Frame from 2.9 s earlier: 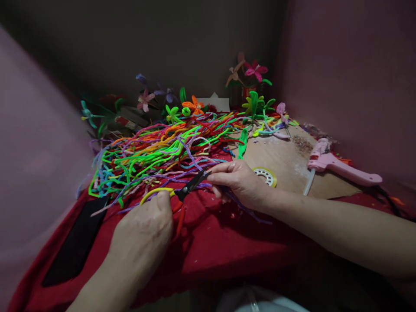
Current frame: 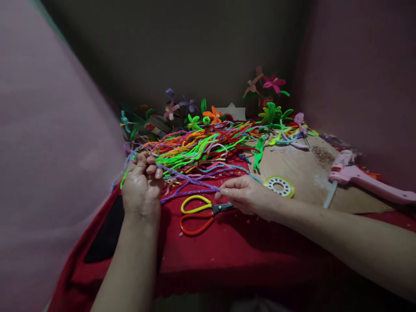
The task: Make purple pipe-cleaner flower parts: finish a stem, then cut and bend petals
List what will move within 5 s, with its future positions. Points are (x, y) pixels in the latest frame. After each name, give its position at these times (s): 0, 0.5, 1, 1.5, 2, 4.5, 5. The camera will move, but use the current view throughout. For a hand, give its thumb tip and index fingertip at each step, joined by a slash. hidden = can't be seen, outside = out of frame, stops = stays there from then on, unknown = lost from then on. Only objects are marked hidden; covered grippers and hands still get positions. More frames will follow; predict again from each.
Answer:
purple pipe cleaner: (187, 179) (182, 195) (186, 195) stops
purple pipe cleaner: hidden hidden hidden hidden (191, 155) (230, 200) (275, 216)
left hand: (144, 157)/(144, 155) (131, 174)/(126, 178) (146, 189)/(141, 180) (170, 175)/(171, 179) (162, 165)/(163, 165) unknown
right hand: (220, 192)/(216, 200) (220, 192)/(221, 200) (230, 183)/(225, 177) (225, 195)/(217, 194) (222, 187)/(212, 181) (238, 154)/(233, 155) (229, 180)/(222, 182)

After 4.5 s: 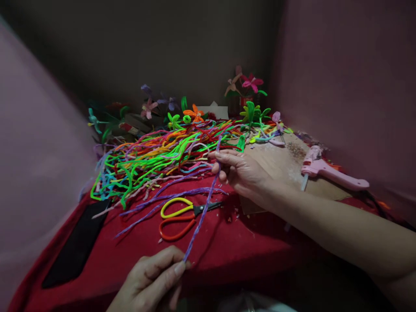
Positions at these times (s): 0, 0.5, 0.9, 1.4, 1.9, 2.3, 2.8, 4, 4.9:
scissors with yellow and red handles: (190, 214) (190, 214) (167, 216) (175, 206) (175, 206) (179, 205) (180, 205) (192, 212) (191, 211)
purple pipe cleaner: (208, 201) (251, 214) (248, 211) (241, 213) (239, 216) (240, 217) (240, 218) (243, 216) (249, 209)
right hand: (216, 154)/(211, 155) (207, 181)/(200, 183) (207, 182)/(204, 181) (206, 185)/(205, 184) (204, 185)/(205, 184) (204, 187)/(204, 185) (205, 185)/(206, 182) (207, 187)/(209, 186) (207, 184)/(211, 186)

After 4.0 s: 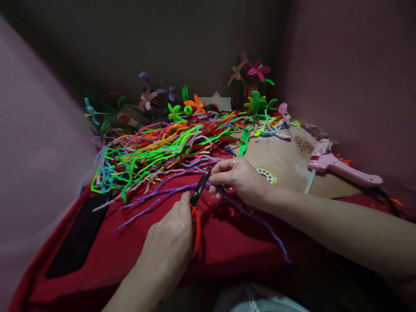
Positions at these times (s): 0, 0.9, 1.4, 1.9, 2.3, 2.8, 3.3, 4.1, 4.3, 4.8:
scissors with yellow and red handles: (194, 206) (193, 205) (195, 204) (198, 201) (199, 201) (198, 201) (188, 199) (165, 177) (162, 179) (165, 185)
purple pipe cleaner: (247, 212) (255, 205) (253, 207) (253, 208) (251, 208) (244, 208) (244, 208) (246, 208) stops
left hand: (182, 220)/(189, 195) (184, 219)/(190, 196) (184, 218)/(191, 194) (189, 214)/(192, 192) (191, 213)/(195, 191) (191, 216)/(202, 193) (186, 211)/(195, 187) (194, 186)/(184, 166) (195, 188)/(183, 166) (192, 188)/(181, 171)
right hand: (210, 181)/(212, 181) (210, 178)/(214, 180) (210, 180)/(216, 181) (210, 180)/(214, 181) (211, 180)/(213, 182) (208, 181)/(212, 182) (208, 182)/(210, 183) (201, 190)/(208, 192) (202, 194)/(209, 195) (201, 194)/(207, 196)

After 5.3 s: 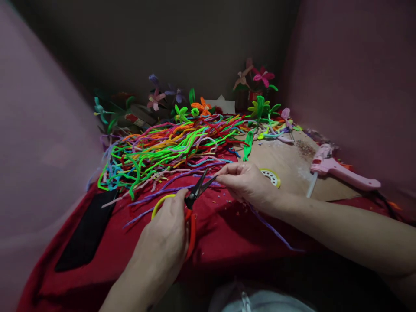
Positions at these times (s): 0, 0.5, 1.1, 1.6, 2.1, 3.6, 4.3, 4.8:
scissors with yellow and red handles: (187, 208) (192, 205) (194, 204) (197, 206) (189, 195) (200, 207) stops
purple pipe cleaner: (256, 214) (257, 215) (256, 215) (254, 215) (249, 214) (249, 202) (212, 190) (185, 185)
left hand: (180, 216)/(189, 192) (185, 213)/(191, 192) (182, 213)/(189, 190) (185, 213)/(192, 191) (189, 205)/(193, 191) (168, 243)/(169, 221) (166, 163)/(174, 168) (117, 162)/(129, 168)
right hand: (215, 178)/(216, 181) (216, 181)/(213, 182) (213, 181)/(212, 186) (213, 184)/(213, 189) (213, 188)/(216, 191) (217, 187)/(205, 178) (212, 197)/(207, 202) (213, 196)/(208, 204)

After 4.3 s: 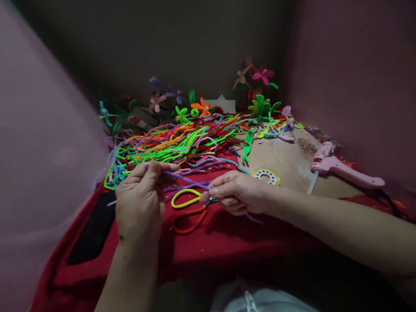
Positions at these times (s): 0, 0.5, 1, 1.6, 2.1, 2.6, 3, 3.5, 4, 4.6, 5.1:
purple pipe cleaner: (209, 188) (184, 184) (179, 177) (168, 175) (165, 173) (157, 175) (157, 176) (150, 185) (145, 178) (174, 178) (191, 179)
left hand: (165, 163)/(172, 167) (119, 162)/(130, 168) (171, 174)/(174, 166) (171, 170)/(176, 168) (171, 171)/(175, 168) (161, 169)/(162, 167) (174, 172)/(175, 169) (202, 186)/(202, 187) (181, 175)/(181, 180) (148, 183)/(140, 186) (143, 187)/(130, 172)
right hand: (209, 195)/(204, 200) (210, 195)/(205, 202) (210, 192)/(205, 200) (208, 192)/(211, 195) (209, 193)/(211, 197) (210, 194)/(214, 197) (210, 191)/(216, 194) (208, 192)/(213, 198) (210, 192)/(211, 199) (220, 174)/(219, 179) (220, 183)/(219, 178)

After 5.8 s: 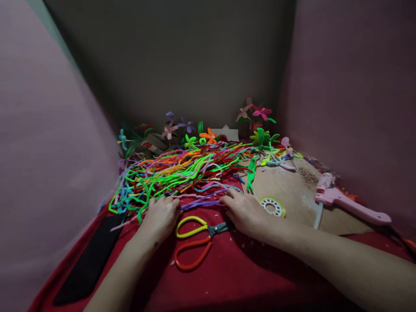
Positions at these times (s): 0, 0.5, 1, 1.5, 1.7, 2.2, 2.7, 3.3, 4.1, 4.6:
light purple pipe cleaner: hidden hidden hidden hidden hidden hidden hidden (176, 158) (211, 152) (221, 162)
left hand: (179, 210)/(179, 214) (201, 178)/(204, 166) (201, 186)/(212, 180) (195, 181)/(194, 165) (194, 183)/(198, 173) (192, 185)/(195, 172) (195, 180)/(192, 178) (191, 171)/(182, 165) (204, 167)/(201, 147) (191, 163)/(198, 168)
right hand: (229, 209)/(223, 206) (225, 202)/(222, 210) (216, 164)/(208, 164) (212, 177)/(211, 175) (206, 168)/(199, 169) (196, 167)/(193, 168) (175, 158)/(176, 153) (180, 157)/(182, 157) (215, 143)/(214, 143) (246, 146)/(247, 144)

